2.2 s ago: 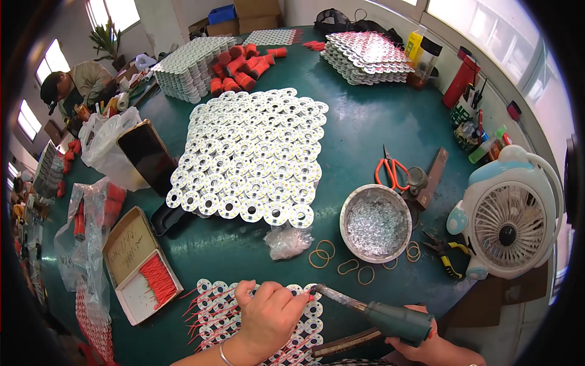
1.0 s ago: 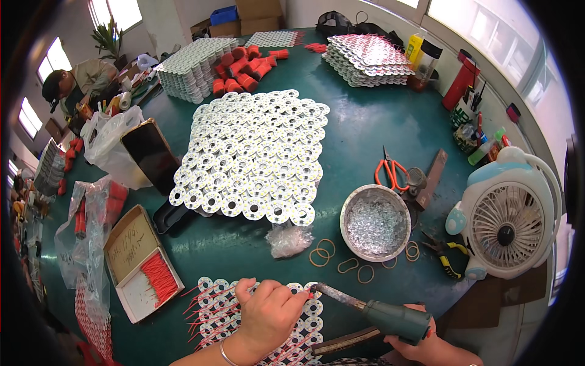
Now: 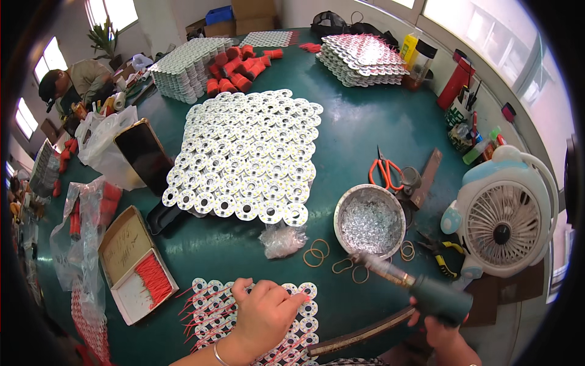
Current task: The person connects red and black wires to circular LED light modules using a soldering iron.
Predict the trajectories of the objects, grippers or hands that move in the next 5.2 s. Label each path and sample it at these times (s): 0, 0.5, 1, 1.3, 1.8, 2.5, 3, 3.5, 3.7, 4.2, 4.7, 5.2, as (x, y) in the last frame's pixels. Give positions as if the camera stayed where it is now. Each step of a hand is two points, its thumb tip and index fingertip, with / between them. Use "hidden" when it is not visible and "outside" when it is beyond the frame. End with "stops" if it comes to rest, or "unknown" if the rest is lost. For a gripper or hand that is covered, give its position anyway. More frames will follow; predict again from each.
green soldering gun: (435, 296) (392, 315) (397, 315) (409, 318) (394, 323) (414, 327) (393, 345) (387, 341) (385, 342) (401, 345) (391, 344) (389, 345)
small bunch of red wires: (305, 298) (305, 296) (306, 296) (303, 296) (306, 299) (302, 298) (304, 309) (302, 306) (302, 307) (304, 310) stops
left hand: (298, 304)/(302, 301) (296, 305)/(301, 299) (296, 304)/(301, 299) (295, 303)/(300, 297) (299, 306)/(304, 300) (298, 304)/(301, 300) (292, 318)/(301, 313) (293, 317)/(300, 311) (295, 317)/(301, 311) (295, 318)/(301, 312) (302, 322)/(306, 317) (301, 324)/(306, 317)
right hand: (425, 319)/(427, 293) (387, 332)/(398, 304) (387, 335)/(392, 312) (400, 334)/(398, 314) (387, 339)/(386, 320) (402, 344)/(402, 323) (378, 357)/(380, 342) (372, 355)/(383, 334) (371, 357)/(382, 333) (384, 362)/(385, 338) (374, 359)/(385, 340) (377, 358)/(386, 339)

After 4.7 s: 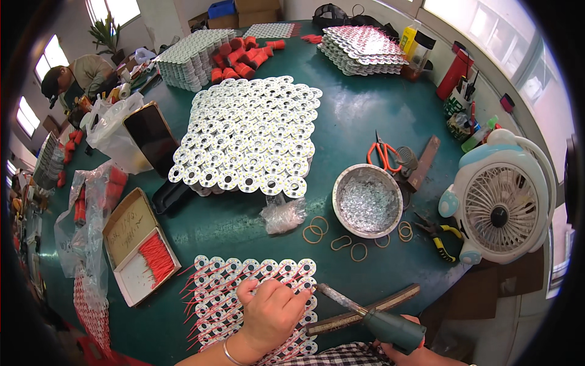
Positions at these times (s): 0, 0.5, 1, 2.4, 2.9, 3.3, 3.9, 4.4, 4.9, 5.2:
green soldering gun: (390, 328) (389, 328) (403, 326) (417, 321) (426, 293) (436, 296) (433, 305) (414, 327) (399, 324) (333, 332)
white LED panel with red wires: (255, 309) (255, 309) (255, 309) (255, 309) (255, 309) (255, 309) (253, 307) (250, 301) (247, 295) (247, 295)
long flat brown bar: (364, 314) (364, 314) (364, 314) (364, 314) (364, 314) (371, 313) (390, 317) stops
small bunch of red wires: (306, 292) (306, 293) (290, 308) (243, 308) (285, 322) (318, 329) (297, 357) (271, 364) outside hidden
left hand: (302, 302)/(306, 297) (301, 304)/(306, 297) (283, 317)/(289, 309) (236, 315)/(241, 311) (204, 313)/(198, 308) (314, 331)/(313, 321) (299, 357)/(299, 343) (270, 363)/(269, 354) outside outside/(282, 354)
right hand: (374, 343)/(384, 323) (376, 342)/(385, 322) (379, 343)/(383, 326) (403, 335)/(400, 317) (417, 311)/(413, 290) (429, 312)/(425, 294) (428, 321)/(423, 302) (406, 344)/(402, 324) (395, 343)/(377, 325) (340, 349)/(319, 332)

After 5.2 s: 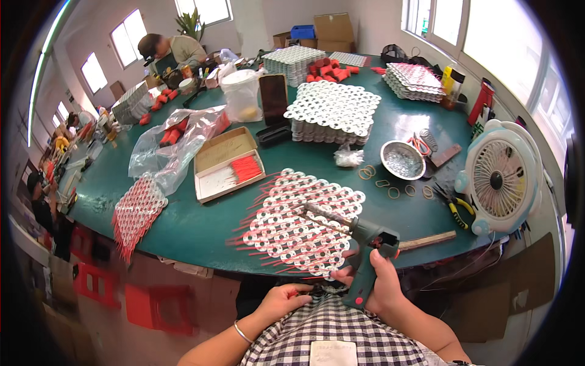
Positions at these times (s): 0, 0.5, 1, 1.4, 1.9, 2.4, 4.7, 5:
green soldering gun: (371, 238) (368, 244) (413, 234) (415, 228) (404, 226) (407, 230) (463, 239) (467, 237)
white LED panel with red wires: (302, 221) (303, 227) (137, 226) (135, 211) (141, 204) (140, 206) (123, 210) (123, 210)
white LED panel without wires: (335, 105) (335, 105) (335, 105) (335, 105) (335, 105) (335, 105) (319, 220) (314, 221)
small bunch of red wires: hidden hidden hidden hidden hidden hidden (291, 262) (314, 256)
left hand: (310, 297)/(311, 289) (312, 286)/(318, 289) (169, 254)/(175, 250) (145, 208)/(147, 212) (171, 197)/(174, 200) (175, 203)/(171, 201) (284, 259)/(291, 244) (316, 259)/(306, 251)
right hand: (375, 252)/(359, 244) (377, 258)/(351, 258) (415, 249)/(398, 239) (415, 241)/(400, 234) (405, 239)/(391, 234) (408, 242)/(395, 235) (461, 250)/(452, 236) (463, 246)/(455, 233)

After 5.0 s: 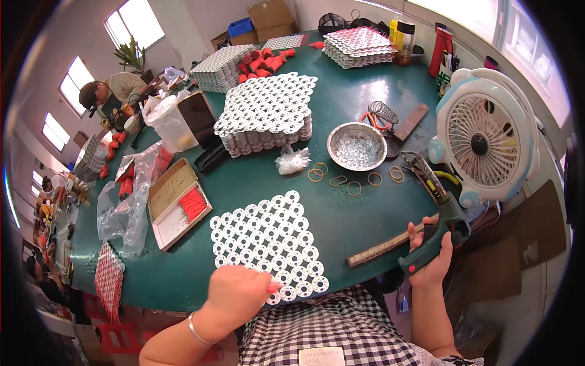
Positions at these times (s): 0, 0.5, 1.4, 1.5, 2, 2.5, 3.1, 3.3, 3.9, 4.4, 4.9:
green soldering gun: (452, 218) (439, 211) (436, 207) (432, 200) (333, 221) (320, 199) (326, 190) (312, 209) (352, 151) (322, 216) (308, 222)
white LED panel without wires: (267, 247) (259, 248) (285, 246) (284, 247) (274, 246) stops
long flat brown bar: (391, 244) (376, 235) (348, 227) stops
small bunch of red wires: (275, 287) (357, 250) (307, 245) (305, 243) (300, 258) (302, 239) (299, 243) (298, 243) (231, 235) (236, 219) (237, 217)
left hand: (278, 290)/(264, 285) (349, 248)/(345, 240) (310, 248)/(302, 235) (307, 246)/(302, 232) (294, 253)/(306, 257) (299, 240)/(313, 241) (302, 245)/(310, 250) (298, 249)/(310, 244) (224, 240)/(227, 233) (233, 225)/(234, 221) (232, 224)/(234, 219)
right hand: (450, 230)/(436, 216) (439, 226)/(424, 213) (433, 213)/(421, 202) (432, 209)/(420, 199) (332, 248)/(326, 224) (319, 225)/(311, 208) (323, 217)/(313, 199) (306, 232)/(301, 213) (363, 173)/(352, 156) (311, 231)/(306, 218) (302, 239)/(300, 224)

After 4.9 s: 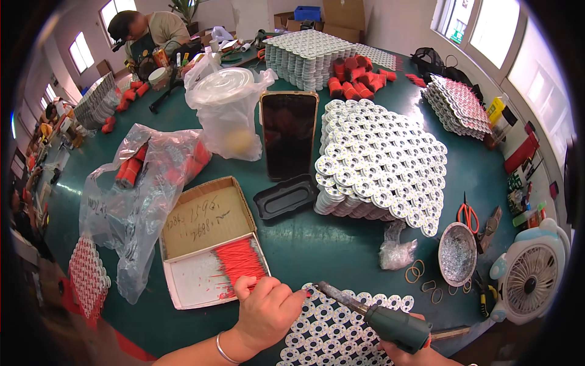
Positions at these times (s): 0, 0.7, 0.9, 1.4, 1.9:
green soldering gun: (395, 327) (394, 327) (392, 327) (403, 333) (392, 338)

